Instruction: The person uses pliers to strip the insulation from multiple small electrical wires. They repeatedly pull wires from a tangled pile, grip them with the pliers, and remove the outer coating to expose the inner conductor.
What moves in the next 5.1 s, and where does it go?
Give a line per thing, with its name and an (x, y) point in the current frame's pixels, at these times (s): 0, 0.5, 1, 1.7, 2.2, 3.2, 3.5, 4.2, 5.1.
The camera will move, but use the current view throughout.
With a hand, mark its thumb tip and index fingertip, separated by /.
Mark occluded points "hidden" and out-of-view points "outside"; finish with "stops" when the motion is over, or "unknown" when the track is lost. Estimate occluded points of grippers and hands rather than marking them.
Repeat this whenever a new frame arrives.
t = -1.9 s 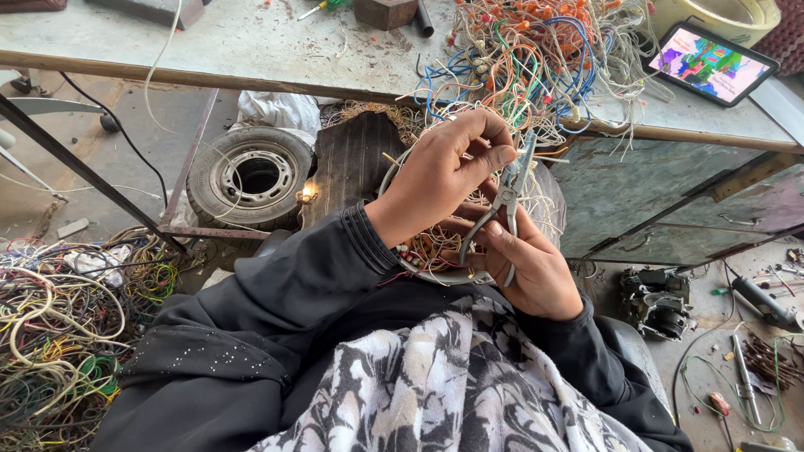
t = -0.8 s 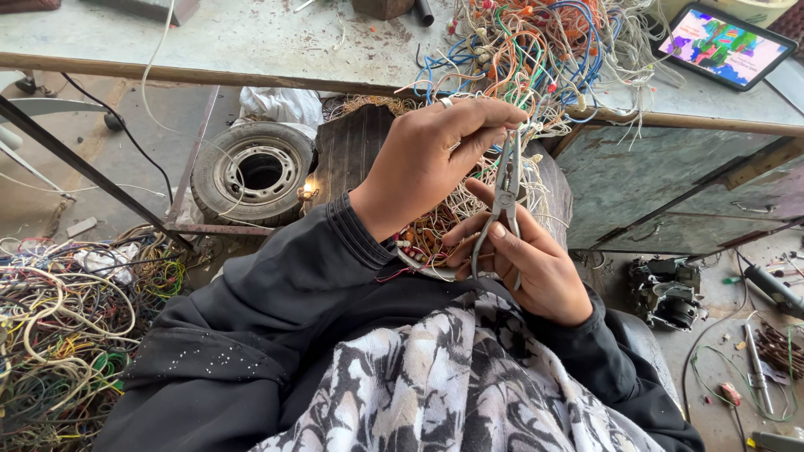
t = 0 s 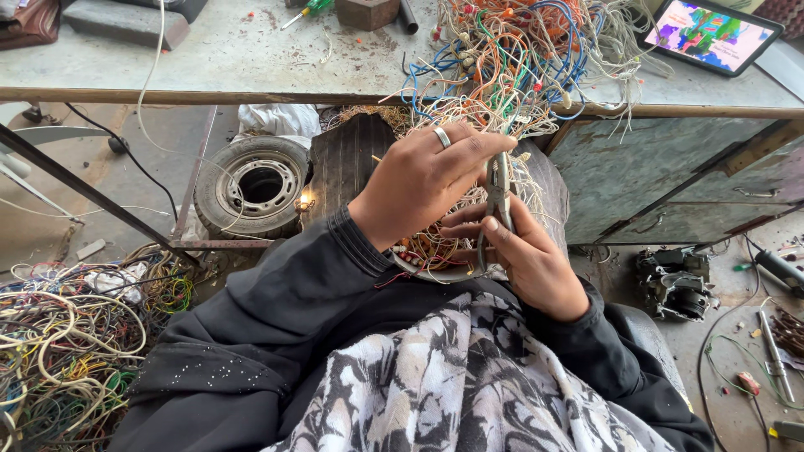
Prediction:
metal needle-nose pliers: (498, 201) (506, 195) (513, 197) (519, 196) (503, 195) (485, 200) (494, 194) (507, 192) (505, 192)
left hand: (484, 168)/(509, 138) (496, 162)/(524, 122) (508, 187)/(539, 145) (504, 185)/(526, 144) (486, 134)/(495, 123) (503, 160)/(512, 147) (505, 177)/(510, 164) (502, 178)/(512, 167) (502, 175)/(495, 163)
right hand: (494, 219)/(474, 192) (492, 221)/(480, 195) (497, 221)/(486, 197) (500, 214)/(493, 204) (497, 216)/(485, 163) (491, 220)/(469, 196) (500, 216)/(481, 185) (506, 215)/(491, 174) (504, 219)/(492, 176)

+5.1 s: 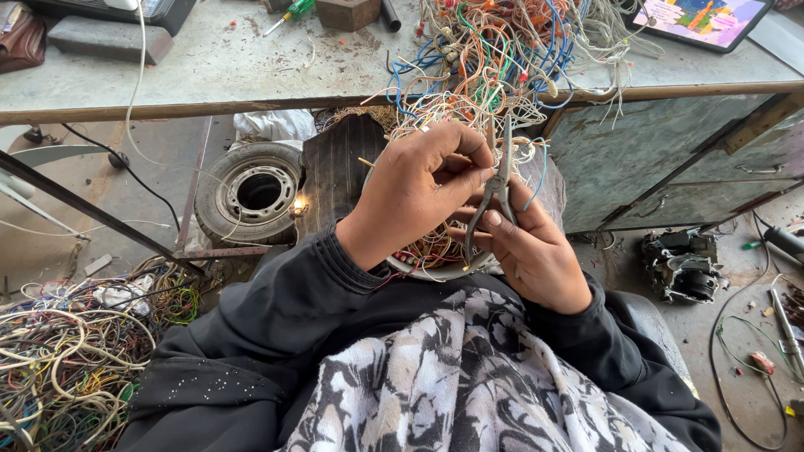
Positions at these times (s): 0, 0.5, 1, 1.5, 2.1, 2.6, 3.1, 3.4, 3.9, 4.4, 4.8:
metal needle-nose pliers: (498, 188) (501, 190) (511, 189) (516, 188) (508, 196) (521, 193) (504, 197) (509, 194) (507, 197) (514, 186) (523, 181)
tangled bunch of thin white and coloured wires: (477, 110) (475, 112) (470, 114) (465, 120) (464, 119) (465, 119) (463, 116) (463, 117) (463, 119) (463, 119) (465, 127)
left hand: (488, 172)/(481, 161) (497, 180)/(487, 169) (504, 187)/(497, 173) (501, 187)/(491, 180) (495, 188)/(480, 178) (503, 197)/(497, 174) (499, 187)/(486, 173) (501, 189)/(480, 180) (505, 187)/(480, 183) (500, 174)/(492, 172) (429, 182)/(400, 180)
right hand: (497, 215)/(484, 172) (493, 217)/(498, 161) (491, 204)/(479, 201) (498, 211)/(492, 220) (499, 215)/(482, 190) (483, 216)/(485, 209) (499, 222)/(483, 183) (491, 216)/(481, 186) (491, 216)/(482, 185) (502, 207)/(486, 189) (509, 202)/(492, 161)

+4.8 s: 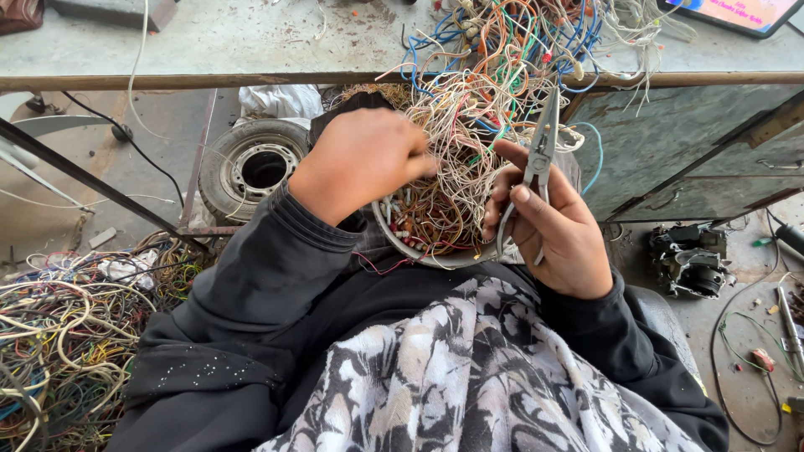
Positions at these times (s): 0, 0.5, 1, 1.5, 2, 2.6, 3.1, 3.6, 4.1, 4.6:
metal needle-nose pliers: (536, 169) (493, 204) (506, 286) (713, 248) (656, 177) (626, 173) (701, 162) (594, 217) (537, 205) (527, 190)
tangled bunch of thin white and coloured wires: (477, 110) (476, 100) (469, 111) (469, 111) (487, 114) (471, 117) (472, 129) (498, 113) (489, 98) (486, 101)
left hand: (437, 168)/(407, 165) (462, 140)/(450, 131) (520, 200)/(527, 168) (528, 215)/(551, 216) (457, 98)/(475, 61) (519, 235)/(547, 224) (527, 248)/(528, 243) (530, 171)/(540, 153) (509, 139)/(509, 123) (521, 176)/(526, 156)
right hand: (522, 192)/(505, 148) (484, 226)/(464, 181) (509, 318)/(471, 275) (766, 248)/(743, 186) (633, 211)/(618, 169) (606, 192)/(597, 156) (670, 179)/(664, 149) (581, 242)/(559, 193) (529, 223)/(512, 185) (523, 209)/(510, 180)

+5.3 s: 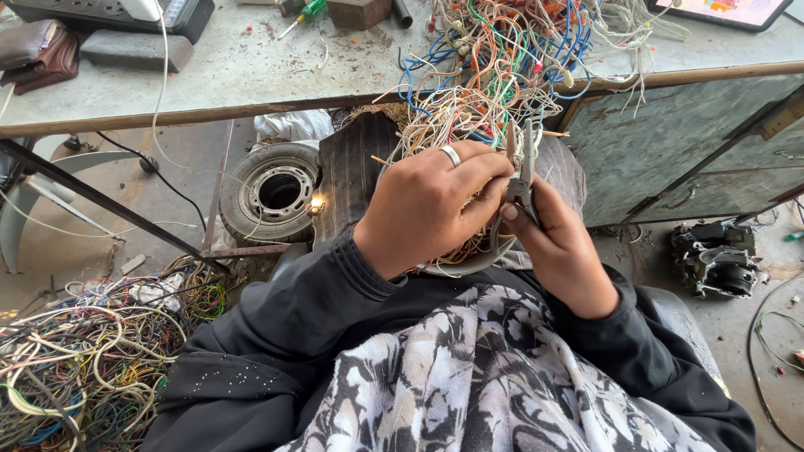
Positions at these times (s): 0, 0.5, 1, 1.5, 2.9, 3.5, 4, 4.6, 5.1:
metal needle-nose pliers: (520, 190) (516, 191) (533, 186) (516, 189) (511, 207) (523, 213) (513, 192) (492, 221) (450, 276)
tangled bunch of thin white and coloured wires: (471, 116) (466, 116) (470, 119) (481, 111) (481, 117) (480, 121) (498, 112) (481, 127) (468, 134)
left hand: (502, 183)/(503, 167) (500, 182)/(494, 174) (511, 193)/(508, 174) (476, 147)/(483, 123) (500, 195)/(523, 171) (510, 215)/(535, 185) (498, 145)/(493, 138) (437, 186)/(430, 179) (490, 237)/(489, 233)
right hand: (508, 212)/(506, 170) (500, 213)/(506, 165) (500, 204)/(505, 172) (508, 201)/(511, 189) (512, 221)/(496, 179) (498, 226)/(497, 196) (503, 223)/(494, 187) (501, 241)/(480, 216) (469, 303)/(451, 282)

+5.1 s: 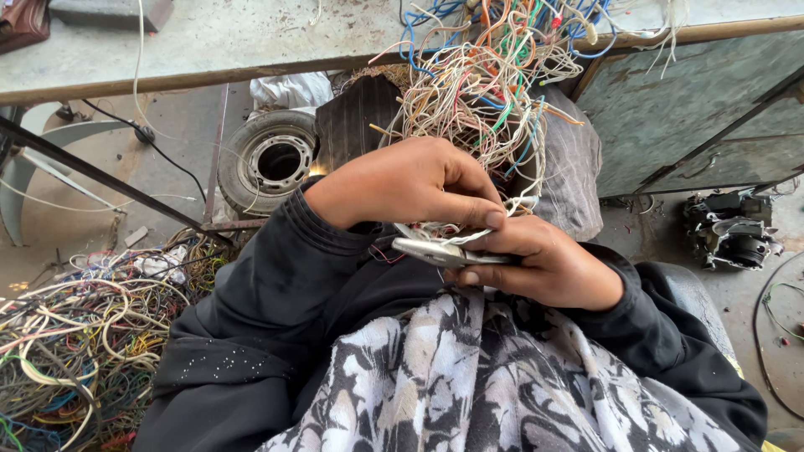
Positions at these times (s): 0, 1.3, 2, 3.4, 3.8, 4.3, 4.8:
metal needle-nose pliers: (450, 255) (511, 198) (525, 176) (536, 177) (535, 176) (546, 159) (528, 186)
tangled bunch of thin white and coloured wires: (471, 98) (471, 84) (467, 83) (474, 69) stops
left hand: (493, 213)/(493, 209) (481, 96)/(503, 72) (500, 113)/(498, 107) (494, 114)/(502, 95) (499, 135)/(513, 119) (508, 139)/(533, 113) (508, 137)/(529, 107)
right hand: (469, 283)/(450, 261) (516, 217)/(492, 181) (534, 193)/(507, 160) (545, 198)/(518, 161) (550, 196)/(517, 177) (558, 178)/(524, 153) (538, 200)/(489, 177)

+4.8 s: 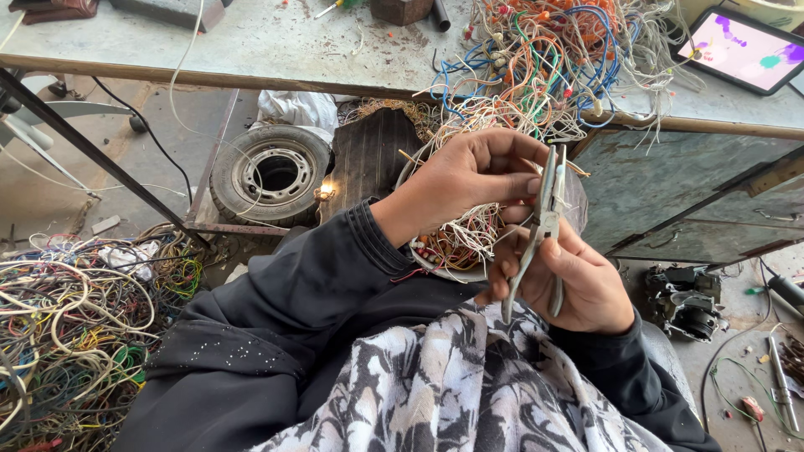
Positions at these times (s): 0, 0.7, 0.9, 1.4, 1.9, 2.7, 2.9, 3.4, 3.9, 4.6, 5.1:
metal needle-nose pliers: (546, 225) (546, 210) (548, 206) (552, 191) (553, 208) (703, 240) (724, 220) (649, 195) (528, 219) (488, 216) (490, 213)
tangled bunch of thin white and coloured wires: (505, 118) (505, 121) (506, 120) (507, 127) (498, 127) (492, 131) (491, 128) (559, 127) (581, 117) (555, 119) (542, 123)
left hand: (534, 180)/(552, 158) (536, 171)/(558, 142) (541, 179)/(554, 152) (489, 179)/(491, 172) (480, 186)/(471, 158) (528, 185)/(551, 182) (551, 182)/(549, 169) (554, 130)/(553, 120) (537, 129)/(545, 113) (505, 153)/(509, 135) (505, 177)/(510, 158)
right hand: (555, 238)/(511, 213) (514, 239)/(499, 231) (514, 230)/(507, 216) (527, 219)/(516, 188) (529, 236)/(511, 198) (670, 257)/(679, 193) (685, 240)/(692, 177) (633, 219)/(614, 162) (520, 248)/(497, 189) (493, 247)/(482, 200) (490, 236)/(479, 201)

